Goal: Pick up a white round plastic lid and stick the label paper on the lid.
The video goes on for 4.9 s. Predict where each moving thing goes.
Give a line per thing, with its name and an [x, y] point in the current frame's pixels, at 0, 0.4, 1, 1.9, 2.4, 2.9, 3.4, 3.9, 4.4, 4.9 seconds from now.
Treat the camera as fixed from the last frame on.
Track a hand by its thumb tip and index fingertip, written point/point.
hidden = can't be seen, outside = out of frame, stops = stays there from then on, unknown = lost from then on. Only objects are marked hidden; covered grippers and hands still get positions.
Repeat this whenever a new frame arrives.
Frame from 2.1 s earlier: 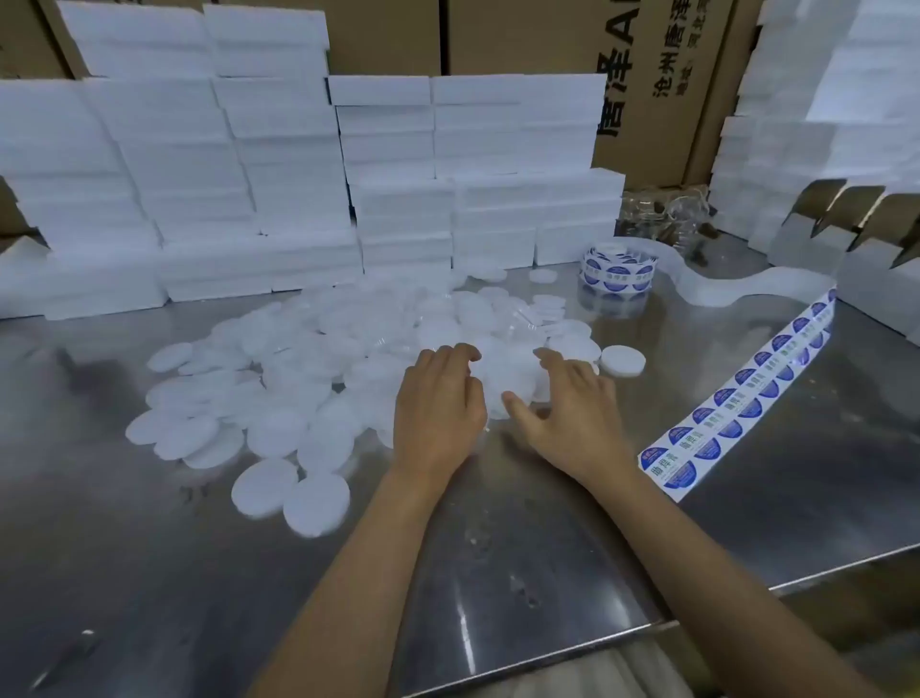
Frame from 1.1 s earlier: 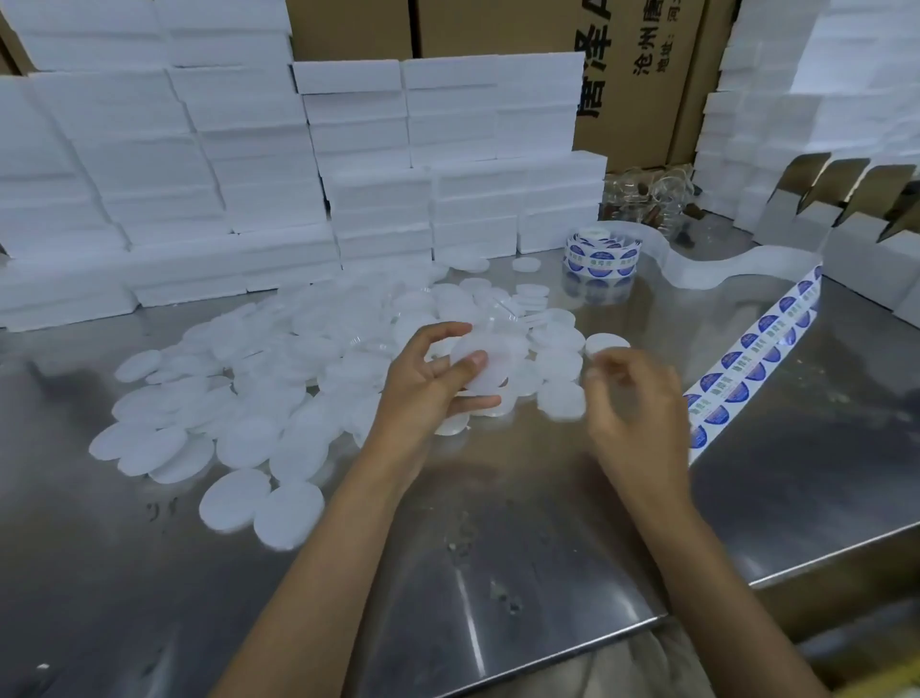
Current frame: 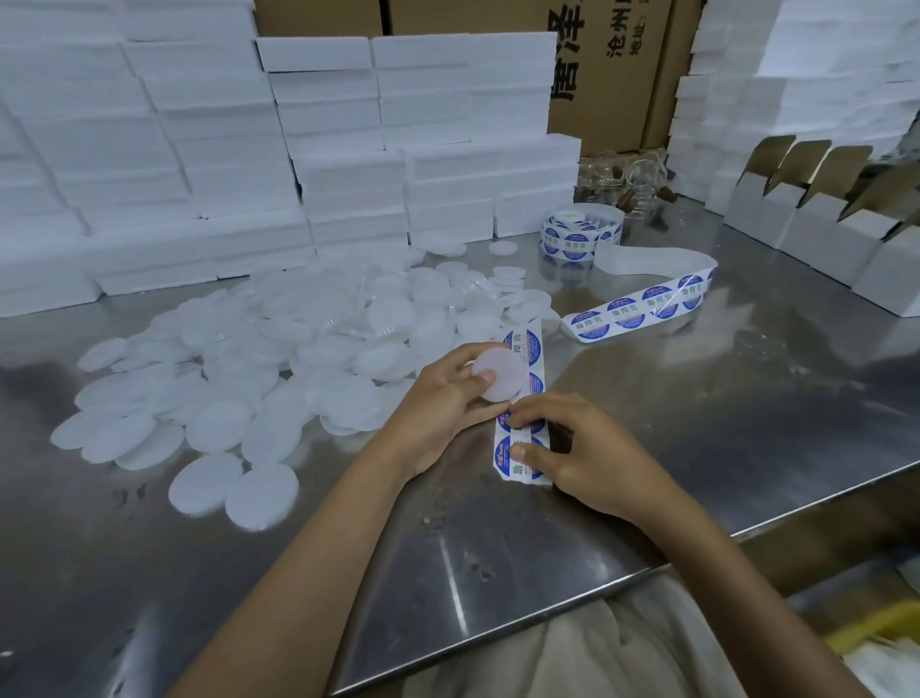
white round plastic lid: [497, 374] [499, 373] [459, 339] [448, 326] [437, 318] [445, 329] [445, 334] [441, 339] [448, 334] [445, 332]
long backing strip of blue labels: [529, 353] [527, 347] [634, 333] [609, 357] stops
round blue and white label: [515, 459] [511, 447] [500, 327] [449, 323] [438, 317] [445, 328] [445, 334] [441, 339] [448, 334] [445, 332]
left hand: [490, 375]/[505, 353] [489, 372]/[504, 353] [452, 346]/[463, 308] [430, 317]/[448, 291] [420, 317]/[440, 290] [447, 330]/[451, 302] [445, 318]/[442, 306] [449, 326]/[449, 307] [465, 361]/[457, 306] [439, 322]/[442, 291]
right hand: [512, 447]/[504, 423] [516, 436]/[510, 423] [504, 339]/[509, 317] [444, 318]/[451, 306] [430, 326]/[479, 318] [467, 310]/[475, 350] [426, 358]/[477, 363] [466, 329]/[470, 360] [475, 331]/[478, 368] [459, 333]/[478, 371]

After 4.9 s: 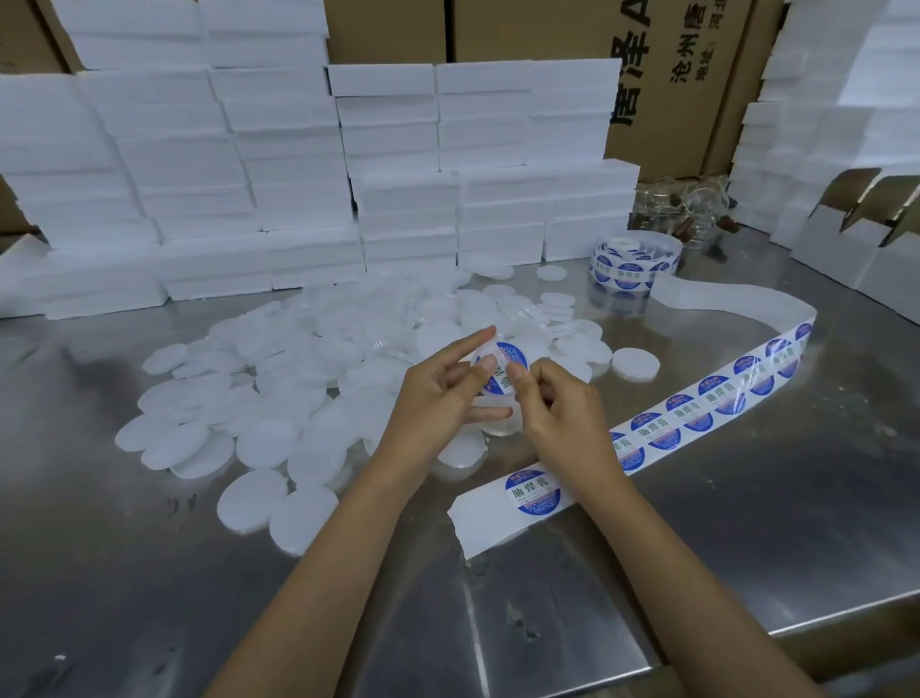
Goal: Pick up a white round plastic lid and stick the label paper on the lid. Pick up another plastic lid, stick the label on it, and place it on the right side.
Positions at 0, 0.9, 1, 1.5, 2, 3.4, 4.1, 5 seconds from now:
white round plastic lid: [500, 368] [696, 353] [695, 352] [691, 353] stops
white round plastic lid: [635, 364] [635, 364] [635, 364] [635, 364] [517, 371] [529, 392] [511, 376] [523, 371]
long backing strip of blue labels: [684, 414] [684, 414] [684, 414] [684, 414] [684, 414] [689, 390] [687, 421] [687, 421]
round blue and white label: [500, 368] [697, 352] [696, 351] [691, 351] stops
round blue and white label: [533, 492] [533, 492] [533, 492] [533, 492] [533, 492] [584, 425] [517, 372] [525, 370]
left hand: [493, 356]/[496, 324] [565, 399]/[583, 389] [562, 401]/[577, 395] [551, 375]/[558, 361] [529, 375]/[541, 340] [529, 379]/[553, 367] [498, 351]/[520, 335] [507, 349]/[534, 331]
right hand: [512, 368]/[528, 407] [724, 348]/[727, 376] [724, 345]/[730, 368] [615, 366]/[645, 345] [555, 410]/[560, 380] [587, 416]/[608, 420] [505, 374]/[529, 360] [499, 371]/[552, 385]

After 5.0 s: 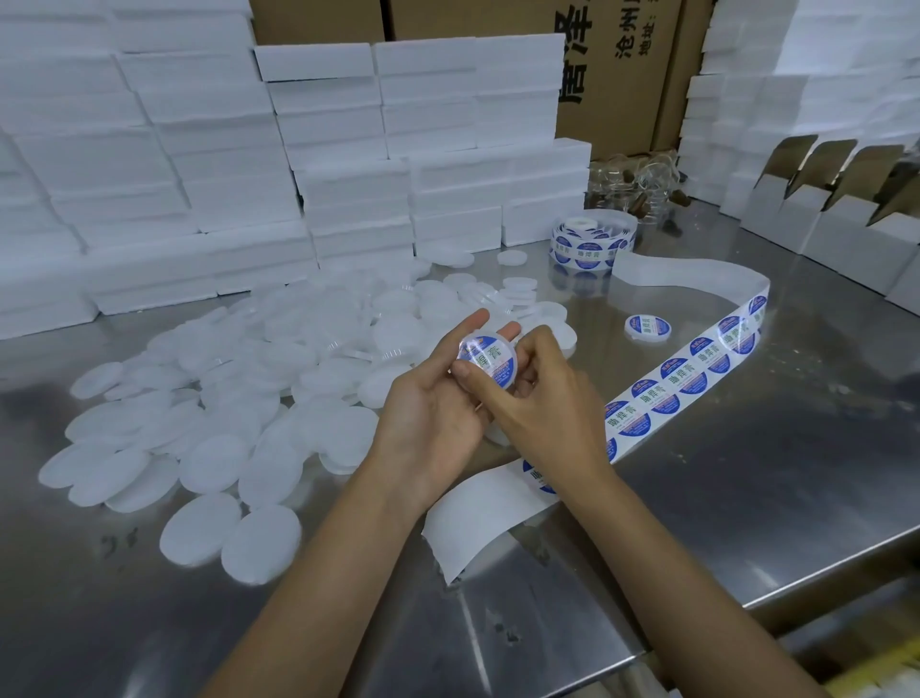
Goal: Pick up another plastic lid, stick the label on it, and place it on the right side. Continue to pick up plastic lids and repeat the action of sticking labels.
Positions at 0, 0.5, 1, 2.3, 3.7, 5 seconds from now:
white round plastic lid: [486, 361] [498, 371] [480, 368] [641, 329] stops
white round plastic lid: hidden hidden hidden hidden [511, 403] [494, 375]
long backing strip of blue labels: [654, 399] [654, 399] [654, 399] [654, 399] [588, 403] [621, 406]
round blue and white label: [487, 360] [498, 371] [480, 369] [653, 325] hidden hidden
round blue and white label: hidden hidden hidden [553, 468] [529, 481] [540, 356]
left hand: [467, 339]/[494, 318] [498, 370]/[502, 334] [465, 334]/[452, 351] [447, 359]/[471, 342] [509, 407]/[530, 368] [483, 362]/[500, 343]
right hand: [460, 364]/[517, 373] [524, 339]/[520, 374] [492, 358]/[507, 383] [562, 367]/[593, 384] [531, 483]/[521, 452] [528, 358]/[550, 339]

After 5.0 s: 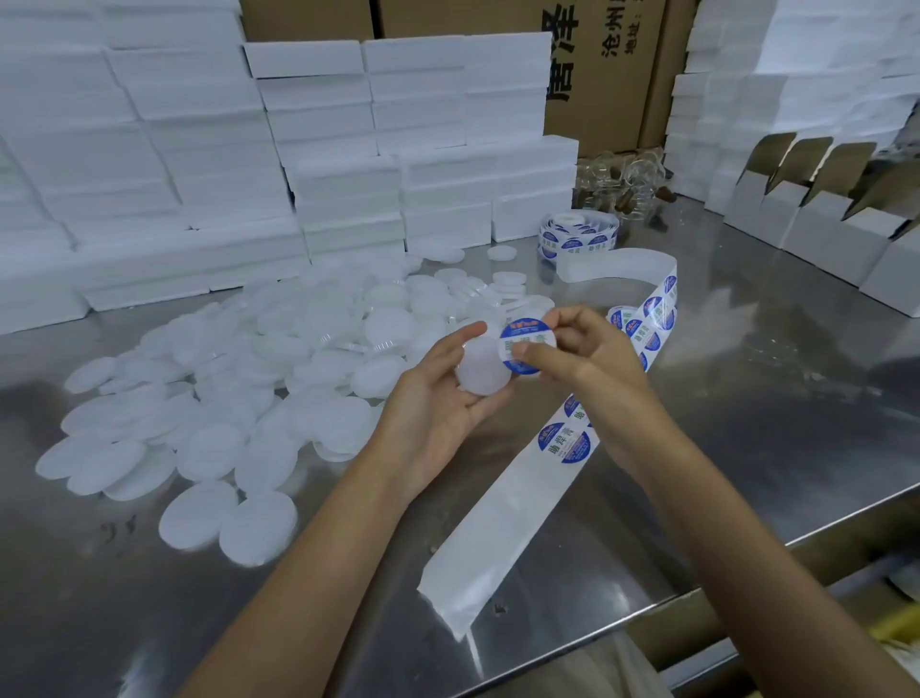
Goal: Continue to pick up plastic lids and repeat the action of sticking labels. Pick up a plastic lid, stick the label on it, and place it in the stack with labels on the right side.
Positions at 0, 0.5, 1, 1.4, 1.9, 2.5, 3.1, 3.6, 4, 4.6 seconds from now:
white round plastic lid: [483, 364] [478, 357] [471, 351] [481, 352] [465, 351] [475, 368] [491, 353] [628, 305] [624, 306] [613, 307]
round blue and white label: [526, 345] [482, 355] [473, 351] [482, 352] [467, 351] [477, 368] [491, 353] [628, 305] hidden hidden
left hand: [472, 352]/[488, 334] [460, 342]/[477, 323] [457, 342]/[473, 319] [463, 339]/[484, 318] [456, 351]/[451, 322] [480, 360]/[473, 331] [481, 384]/[479, 314] [464, 378]/[481, 338] [451, 375]/[481, 350] [457, 359]/[462, 317]
right hand: [514, 347]/[535, 329] [473, 361]/[490, 339] [462, 356]/[514, 331] [504, 330]/[516, 374] [455, 360]/[494, 373] [499, 338]/[505, 377] [511, 337]/[518, 374] [652, 290]/[660, 322] [557, 325]/[569, 328] [518, 315]/[516, 325]

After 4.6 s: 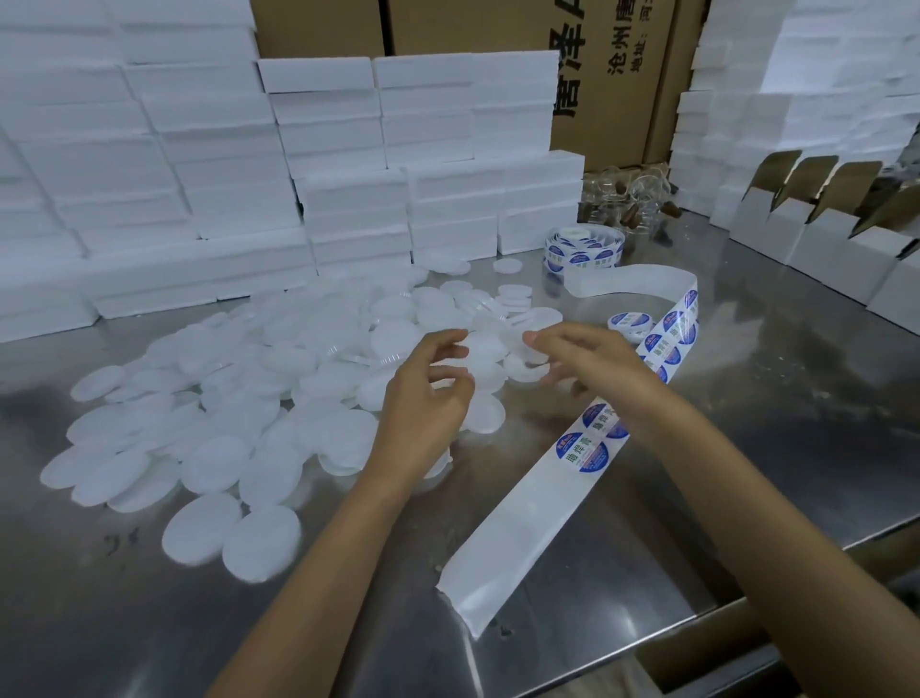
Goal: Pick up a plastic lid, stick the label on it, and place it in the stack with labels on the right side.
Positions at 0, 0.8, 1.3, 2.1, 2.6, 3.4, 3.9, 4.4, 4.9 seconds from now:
white round plastic lid: hidden [508, 385] [515, 399] [521, 390] [526, 399] [482, 373] [475, 371] [475, 359] [487, 368]
long backing strip of blue labels: [592, 436] [576, 422] [570, 412] [581, 419] [579, 423] [528, 475] stops
round blue and white label: [582, 452] [524, 478] [529, 462] [533, 464] [535, 473] [494, 362] [480, 366] [477, 358] [489, 366]
left hand: [464, 374]/[469, 332] [497, 373]/[500, 377] [504, 385]/[514, 391] [510, 381]/[519, 383] [515, 387]/[523, 386] [469, 350]/[484, 334] [458, 361]/[478, 333] [457, 352]/[478, 328] [472, 360]/[491, 338]
right hand: [525, 330]/[523, 340] [524, 464]/[534, 435] [519, 456]/[526, 444] [523, 462]/[538, 457] [532, 468]/[549, 471] [485, 369]/[505, 349] [470, 374]/[492, 354] [456, 369]/[495, 347] [479, 350]/[508, 360]

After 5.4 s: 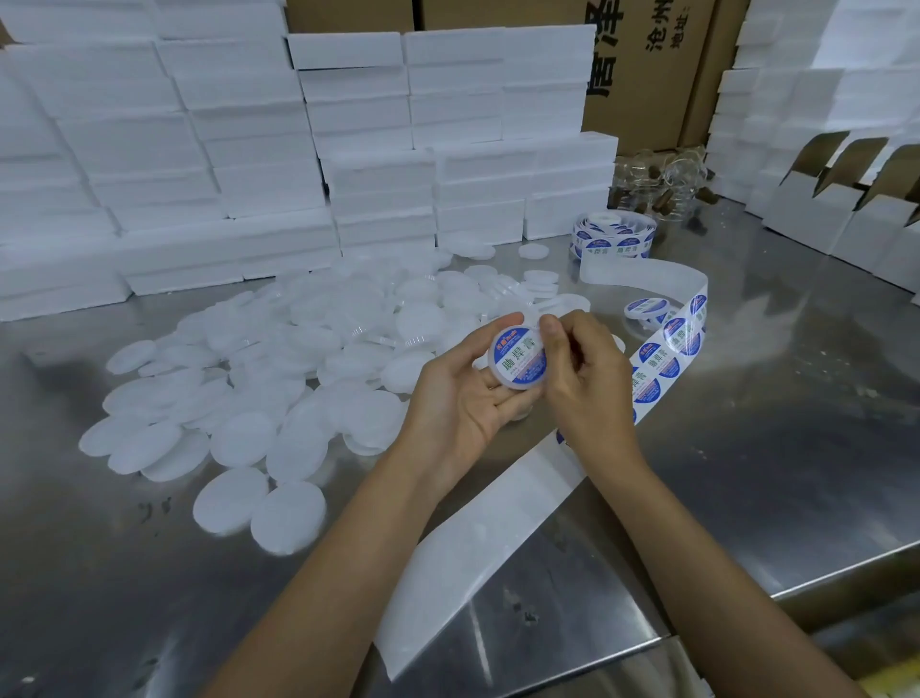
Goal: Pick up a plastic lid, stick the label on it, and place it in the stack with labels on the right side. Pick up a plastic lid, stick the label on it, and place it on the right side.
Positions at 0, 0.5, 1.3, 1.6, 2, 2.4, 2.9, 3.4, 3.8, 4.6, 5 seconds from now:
white round plastic lid: hidden [522, 373] [570, 362] [618, 299] [684, 294] [702, 316] stops
white round plastic lid: [606, 346] [606, 346] [606, 346] [606, 346] [606, 346] [604, 346] [553, 354] [528, 382] [544, 392] [563, 397] [543, 390]
long backing strip of blue labels: [552, 463] [552, 463] [552, 463] [552, 463] [552, 463] [552, 463] [552, 463] [581, 437] [579, 457] [576, 462] [561, 448]
round blue and white label: hidden [522, 372] [574, 361] [619, 299] [684, 294] [703, 315] stops
left hand: [510, 336]/[531, 328] [494, 354]/[514, 338] [494, 361]/[511, 344] [511, 372]/[508, 323] [506, 363]/[521, 359] [503, 359]/[516, 355] [525, 350]/[528, 338] [515, 372]/[532, 338] [541, 399]/[553, 358] [547, 405]/[577, 365] [532, 384]/[555, 355]
right hand: [541, 322]/[545, 353] [531, 342]/[521, 349] [519, 364]/[513, 338] [583, 307]/[589, 288] [669, 298]/[692, 281] [587, 354]/[593, 345] [562, 328]/[553, 337] [584, 427]/[592, 409] [575, 452]/[574, 431] [586, 456]/[585, 444] [583, 432]/[579, 428]

